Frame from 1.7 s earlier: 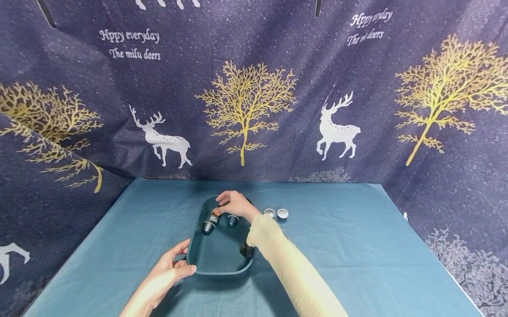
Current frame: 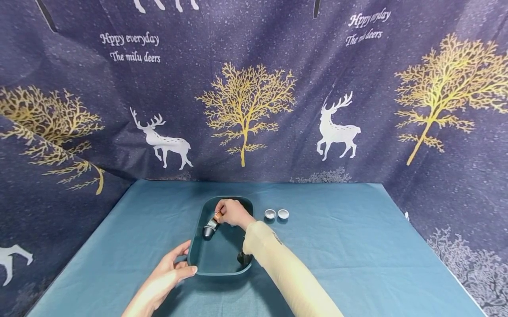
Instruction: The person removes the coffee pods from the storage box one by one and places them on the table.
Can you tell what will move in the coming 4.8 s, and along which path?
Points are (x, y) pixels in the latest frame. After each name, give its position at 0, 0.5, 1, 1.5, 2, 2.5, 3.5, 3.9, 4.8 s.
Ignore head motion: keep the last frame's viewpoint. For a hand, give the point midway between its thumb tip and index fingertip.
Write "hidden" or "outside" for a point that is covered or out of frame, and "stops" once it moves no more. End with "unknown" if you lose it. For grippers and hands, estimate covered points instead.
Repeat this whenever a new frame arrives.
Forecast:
orange coffee pod: (218, 217) (218, 214) (217, 210) (218, 208) (220, 208) (231, 208) (255, 213) (261, 218) (273, 218)
right hand: (215, 219) (215, 215) (214, 211) (215, 209) (218, 208) (229, 209) (252, 216) (259, 221) (270, 219)

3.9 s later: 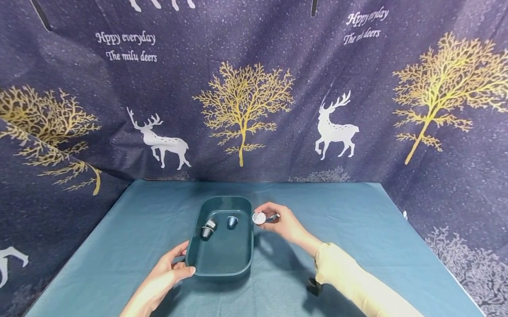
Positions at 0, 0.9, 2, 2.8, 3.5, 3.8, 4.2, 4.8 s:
orange coffee pod: (260, 218) (271, 218) (293, 210) (296, 212) stops
right hand: (257, 221) (269, 219) (291, 211) (295, 213) stops

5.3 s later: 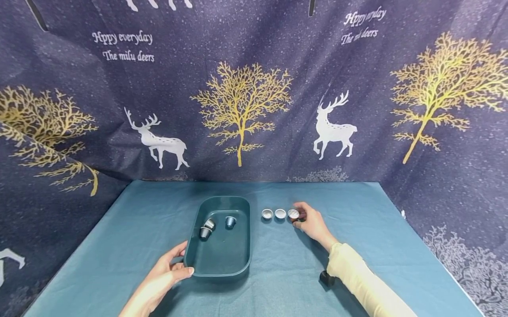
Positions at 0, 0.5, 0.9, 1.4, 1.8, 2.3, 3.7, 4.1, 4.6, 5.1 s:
right hand: (293, 215) (294, 215) (294, 215) (294, 215) (293, 213) (290, 201) (254, 189) (241, 190) (230, 195) (218, 203)

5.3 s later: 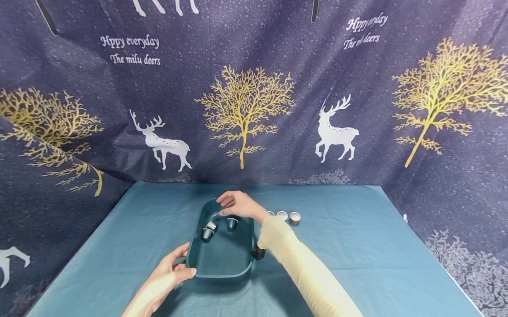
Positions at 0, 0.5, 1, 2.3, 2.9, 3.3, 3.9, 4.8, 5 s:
dark coffee pod with silver lid: (212, 226) (212, 226) (212, 226) (214, 224) (216, 218) (218, 213) (222, 210) (237, 205) (241, 205)
right hand: (217, 208) (208, 215) (208, 221) (212, 227) (214, 221) (216, 217) (218, 214) (233, 207) (237, 207)

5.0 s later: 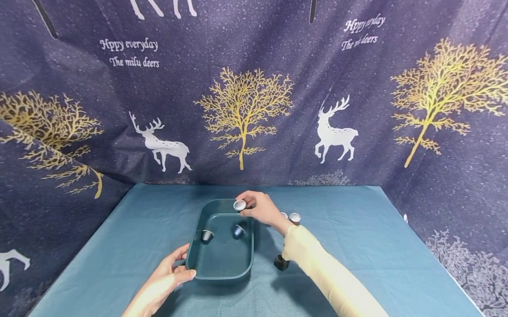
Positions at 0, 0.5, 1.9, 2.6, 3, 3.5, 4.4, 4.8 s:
dark coffee pod with silver lid: (240, 206) (246, 207) (265, 217) (268, 226) (269, 228) stops
right hand: (236, 208) (243, 210) (262, 221) (265, 229) (268, 231) stops

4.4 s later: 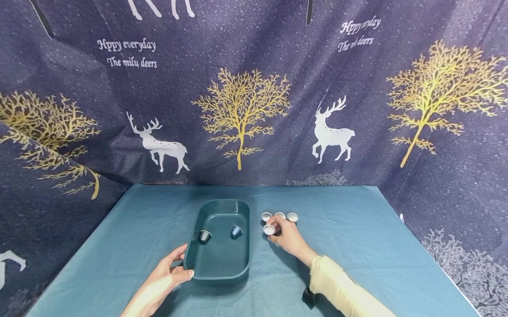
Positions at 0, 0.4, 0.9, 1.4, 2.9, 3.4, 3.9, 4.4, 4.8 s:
right hand: (267, 234) (267, 234) (266, 231) (266, 231) (273, 219) (267, 212) (259, 206) (247, 204) (242, 204)

